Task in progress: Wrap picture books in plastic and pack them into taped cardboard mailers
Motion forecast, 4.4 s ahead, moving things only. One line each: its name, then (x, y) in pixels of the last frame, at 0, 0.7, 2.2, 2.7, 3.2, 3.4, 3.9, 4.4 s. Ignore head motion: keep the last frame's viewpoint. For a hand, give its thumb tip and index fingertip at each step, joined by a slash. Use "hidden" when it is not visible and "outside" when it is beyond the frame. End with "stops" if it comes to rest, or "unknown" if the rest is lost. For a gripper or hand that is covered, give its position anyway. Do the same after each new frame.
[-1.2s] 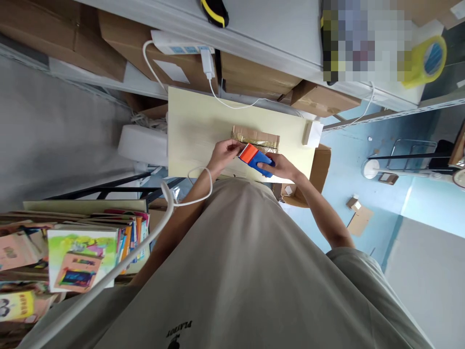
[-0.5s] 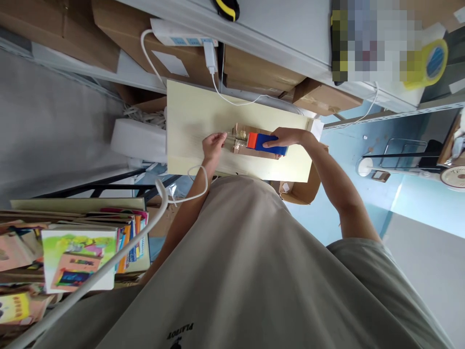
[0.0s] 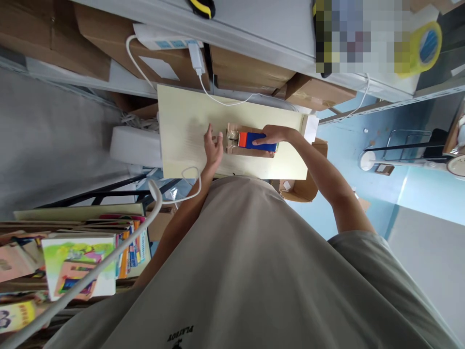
blue and orange tape dispenser: (256, 142) (297, 146) (274, 136) (287, 147) (274, 174) (270, 183) (272, 195) (275, 196)
labelled brown cardboard mailer: (251, 141) (259, 142) (252, 142) (260, 135) (257, 146) stops
left hand: (224, 130)/(218, 122) (237, 129)/(230, 123) unknown
right hand: (249, 148)/(262, 145) (291, 150)/(297, 150) (273, 140)/(273, 145) (289, 151)/(283, 155) unknown

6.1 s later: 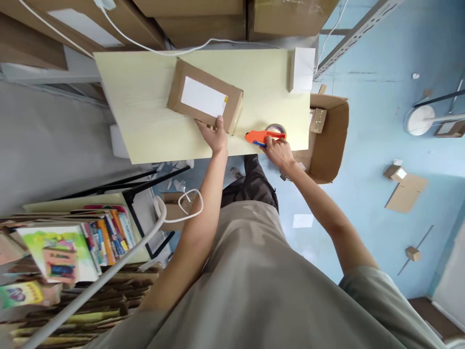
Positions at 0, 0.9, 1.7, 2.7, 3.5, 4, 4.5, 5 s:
blue and orange tape dispenser: (265, 138) (269, 106) (225, 134) (253, 136) (259, 118) (262, 98) (243, 74) outside
labelled brown cardboard mailer: (205, 98) (209, 106) (203, 101) (205, 112) (206, 112) (204, 109) (208, 116) (208, 116)
left hand: (223, 112)/(209, 99) (215, 121)/(191, 119) (222, 90)/(212, 79) (239, 124)/(228, 94) (236, 128)/(232, 101) (238, 111)/(231, 97) (190, 47)/(202, 61) outside
right hand: (261, 145)/(266, 139) (263, 111)/(273, 105) (224, 140)/(223, 140) (253, 142)/(255, 135) (256, 124)/(261, 123) (259, 100)/(267, 107) (232, 77)/(257, 90) outside

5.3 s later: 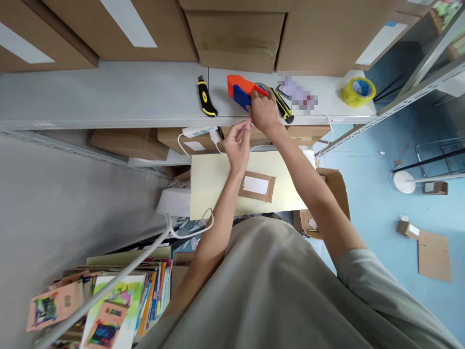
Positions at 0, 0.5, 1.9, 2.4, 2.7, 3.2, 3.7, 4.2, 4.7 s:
blue and orange tape dispenser: (246, 93) (251, 104) stops
labelled brown cardboard mailer: (256, 186) (256, 186) (256, 184) (255, 184) (273, 183) (272, 186) (277, 176) (271, 172) (271, 172)
left hand: (248, 121)/(250, 122) (254, 176)/(257, 175) (272, 189)/(270, 182) (236, 194)/(237, 187) (256, 186)/(253, 183) (264, 185)/(259, 192) (264, 193)/(257, 182) (252, 176)/(251, 170) (301, 169)/(301, 165)
right hand: (251, 105)/(251, 99) (275, 147)/(270, 142) (269, 195)/(264, 185) unknown

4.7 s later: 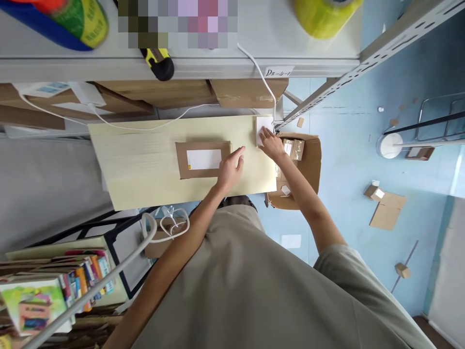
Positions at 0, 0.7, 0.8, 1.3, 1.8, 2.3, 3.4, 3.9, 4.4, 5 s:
white label with yellow mark: (264, 130) (264, 130) (263, 129) (264, 128) (265, 124) (264, 124) (264, 124) (264, 121) (266, 109) (269, 136)
left hand: (242, 156)/(247, 147) (249, 153)/(253, 145) (249, 149)/(254, 140) (263, 140)/(258, 124) (265, 139)/(259, 123) (268, 137)/(261, 122) (267, 141)/(262, 127) (264, 134)/(261, 123) (275, 137)/(262, 120) (262, 139)/(260, 133)
right hand: (260, 147)/(258, 133) (261, 141)/(258, 142) (261, 137)/(259, 139) (271, 106)/(269, 106) (270, 103)/(267, 105) (268, 104)/(264, 107) (267, 108)/(266, 110) (266, 108)/(267, 107) (277, 100)/(273, 104) (289, 135)/(281, 136)

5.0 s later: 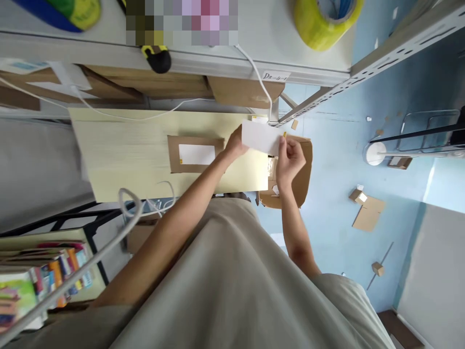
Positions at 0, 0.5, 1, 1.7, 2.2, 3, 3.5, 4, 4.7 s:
white label with yellow mark: (262, 138) (201, 171) (152, 186) (112, 196) (87, 204) (137, 192) (180, 175) (188, 173) (188, 176)
left hand: (256, 139)/(254, 133) (175, 190)/(177, 189) (124, 209)/(130, 209) (110, 191)/(112, 194) unknown
right hand: (281, 138)/(274, 138) (220, 158)/(225, 167) (168, 174)/(183, 174) (93, 205)/(114, 206) (72, 211)/(113, 209) (137, 194)/(161, 194) (177, 183)/(185, 185) (192, 183)/(196, 182) (203, 180)/(210, 182)

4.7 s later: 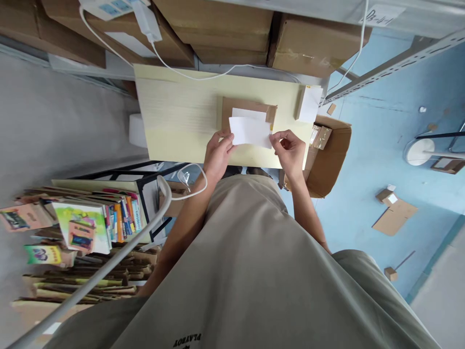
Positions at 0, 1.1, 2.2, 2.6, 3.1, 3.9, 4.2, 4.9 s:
white label with yellow mark: (250, 132) (248, 121) stops
left hand: (234, 133)/(230, 134) (233, 119)/(231, 121) stops
right hand: (267, 136)/(268, 142) (262, 116)/(265, 125) (265, 118)/(267, 126) (265, 117)/(266, 126) (266, 118)/(266, 126) (266, 119)/(266, 126) (266, 119)/(266, 126) (268, 122)/(266, 126)

